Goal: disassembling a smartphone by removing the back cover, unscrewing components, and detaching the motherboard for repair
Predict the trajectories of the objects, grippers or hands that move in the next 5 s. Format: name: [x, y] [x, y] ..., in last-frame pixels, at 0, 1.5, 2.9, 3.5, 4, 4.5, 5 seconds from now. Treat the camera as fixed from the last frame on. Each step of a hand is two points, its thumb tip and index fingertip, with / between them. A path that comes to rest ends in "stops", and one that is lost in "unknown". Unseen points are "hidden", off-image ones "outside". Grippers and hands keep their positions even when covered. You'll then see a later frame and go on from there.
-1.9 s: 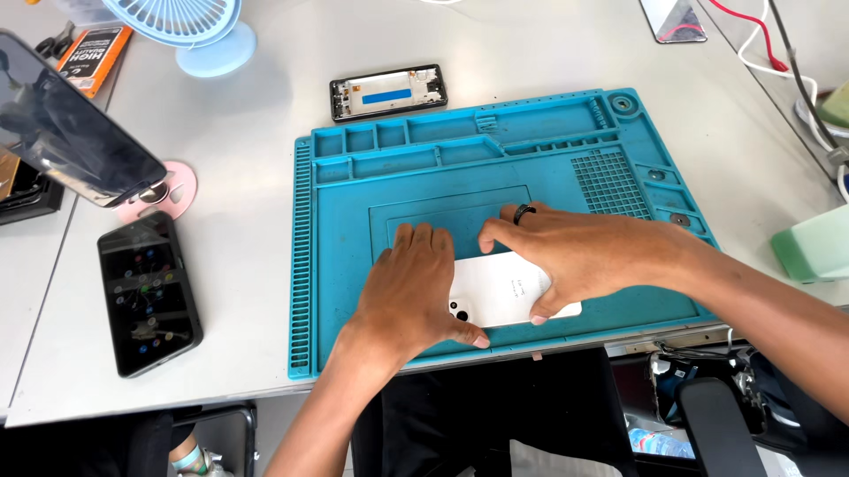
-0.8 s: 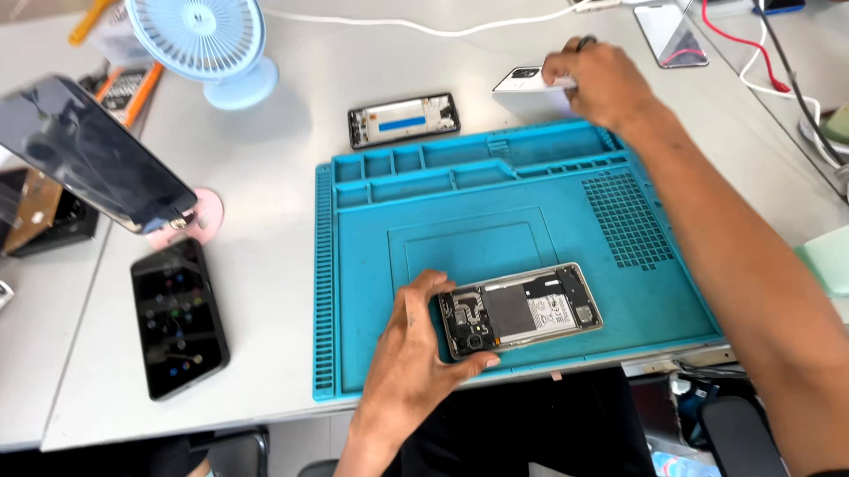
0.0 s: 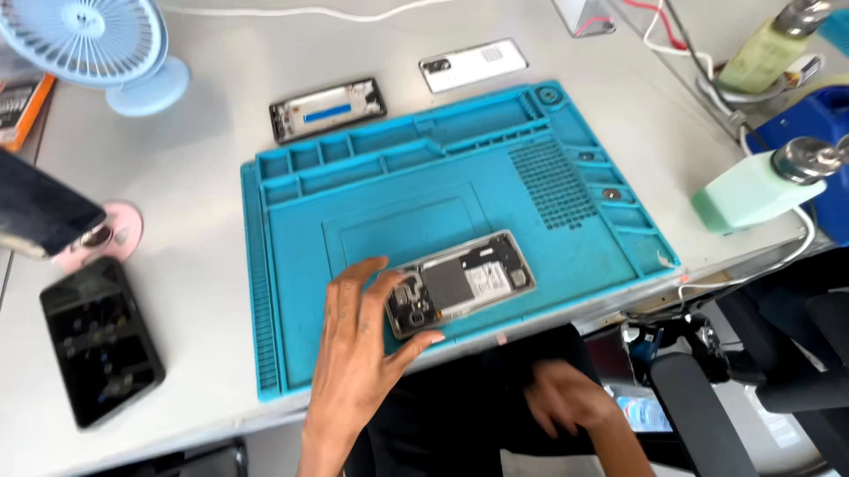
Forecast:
opened smartphone body: [459, 284] [449, 289] [482, 281] [484, 290] [474, 288] [479, 290] [481, 295]
silver screwdriver with red cap: hidden hidden hidden [588, 217] [454, 221] [445, 230] [437, 240]
white desk drawer: [504, 341] [553, 390] [508, 348] stops
left hand: [442, 333]/[405, 275] [528, 426]/[517, 450] [473, 313]/[449, 276] [425, 303]/[408, 252] [441, 323]/[404, 259] stops
right hand: [551, 381]/[560, 412] [590, 345]/[599, 328] unknown

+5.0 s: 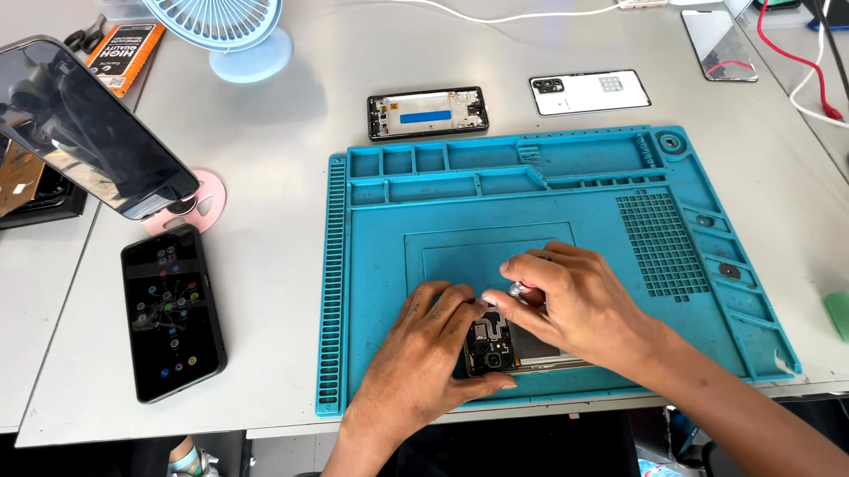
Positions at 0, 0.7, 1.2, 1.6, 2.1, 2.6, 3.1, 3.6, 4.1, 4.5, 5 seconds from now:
opened smartphone body: [537, 342] [542, 344] [545, 344] [552, 342] stops
silver screwdriver with red cap: [523, 291] [517, 290] [529, 284] [537, 262] [541, 294] [545, 331] [538, 325] [540, 319] [555, 323] [550, 348] [536, 365]
right hand: [490, 301]/[509, 275] [510, 302]/[519, 273] [506, 307]/[515, 278] [519, 277]/[524, 216] [517, 324]/[537, 263] [517, 350]/[554, 318] [511, 339]/[552, 326] [517, 333]/[540, 313] [537, 349]/[561, 290] [543, 376]/[553, 307] [521, 375]/[568, 378]

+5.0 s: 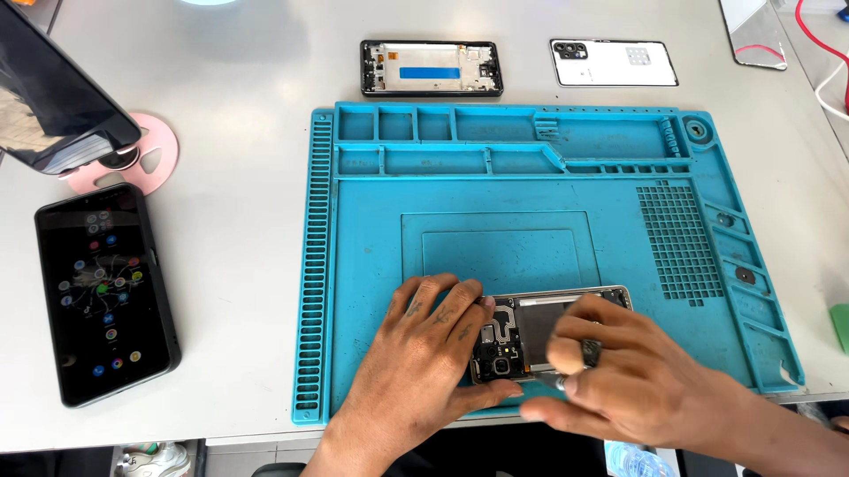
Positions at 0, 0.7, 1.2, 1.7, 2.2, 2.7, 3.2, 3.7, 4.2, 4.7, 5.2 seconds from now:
opened smartphone body: [549, 334] [549, 333] [550, 335] [545, 339] [553, 338] [557, 335] [557, 337] [560, 339] [558, 337] [568, 340] [553, 341]
silver screwdriver with red cap: [557, 380] [566, 379] [586, 358] [554, 332] [526, 345] [525, 337] [535, 337] [542, 339] [563, 321] [573, 84] [524, 297]
right hand: [538, 389]/[597, 400] [543, 391]/[583, 385] [561, 380]/[607, 345] [529, 344]/[550, 292] [492, 359]/[527, 350] [505, 339]/[518, 325] [517, 341]/[531, 323] [534, 346]/[534, 322] [532, 342]/[559, 288] [542, 122]/[554, 80] [496, 315]/[530, 249]

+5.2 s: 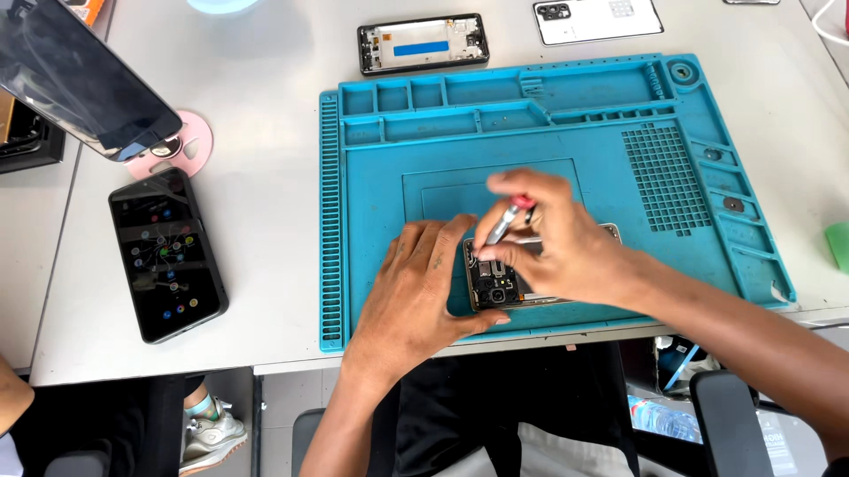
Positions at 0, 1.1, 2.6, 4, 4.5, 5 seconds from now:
silver screwdriver with red cap: [504, 225] [487, 203] [503, 207] [487, 236] [497, 237] [495, 235]
left hand: [506, 322]/[474, 227] [504, 323]/[457, 239] [506, 321]/[446, 251] stops
right hand: [485, 248]/[500, 178] [471, 223]/[475, 185] [481, 239]/[486, 181] [480, 253]/[478, 220] [489, 258]/[486, 216] [484, 258]/[477, 210]

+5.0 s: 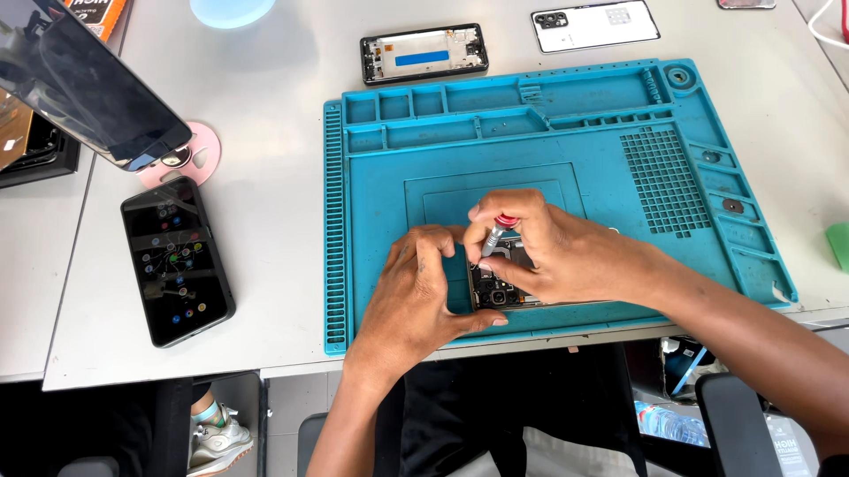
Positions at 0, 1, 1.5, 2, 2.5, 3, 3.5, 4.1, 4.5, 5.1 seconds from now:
opened smartphone body: [533, 272] [542, 273] [540, 273] [539, 272] [545, 275] [550, 273] [553, 272] [547, 272] [547, 273] [557, 246]
silver screwdriver with red cap: [494, 238] [531, 116] [500, 258] [491, 276] [487, 271] [492, 274] [499, 265] [502, 276] [499, 282] hidden
left hand: [505, 323]/[451, 254] [505, 327]/[452, 252] [496, 320]/[464, 247] [488, 315]/[462, 246] [484, 312]/[464, 247] [488, 314]/[462, 251] [497, 325]/[469, 262] [463, 273]/[460, 269] [467, 276]/[474, 282] [436, 278]/[462, 283]
right hand: [483, 262]/[474, 214] [501, 159]/[509, 110] [483, 283]/[490, 227] [475, 284]/[482, 265] [480, 282]/[474, 255] [484, 283]/[481, 255] [484, 291]/[484, 246] [486, 300]/[479, 248] [483, 304]/[475, 272] [458, 288]/[431, 273]

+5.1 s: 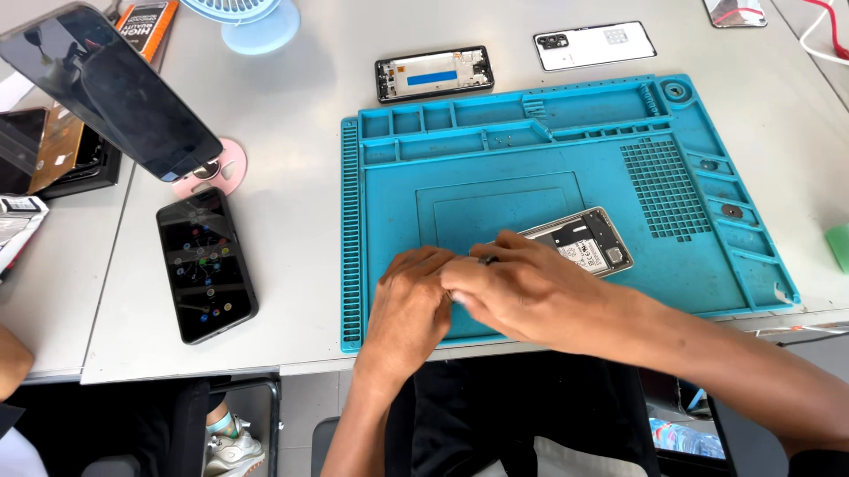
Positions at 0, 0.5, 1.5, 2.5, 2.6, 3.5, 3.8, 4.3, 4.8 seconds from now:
silver screwdriver with red cap: hidden hidden [514, 283] [519, 289] [521, 285] [646, 205] [656, 170] [636, 179] [640, 177]
left hand: [446, 281]/[471, 285] [447, 283]/[478, 276] [482, 286]/[488, 284] [491, 298]/[492, 300] [493, 300]/[496, 301] [487, 135]/[506, 140] [473, 142]/[503, 138] [485, 146]/[516, 129] [615, 262]/[596, 195]
right hand: [467, 287]/[442, 272] [487, 310]/[466, 298] [509, 297]/[502, 273] [511, 309]/[505, 278] [513, 307]/[508, 279] [614, 220]/[660, 181] [622, 196]/[661, 130] [610, 195]/[641, 146] [611, 186]/[638, 159]

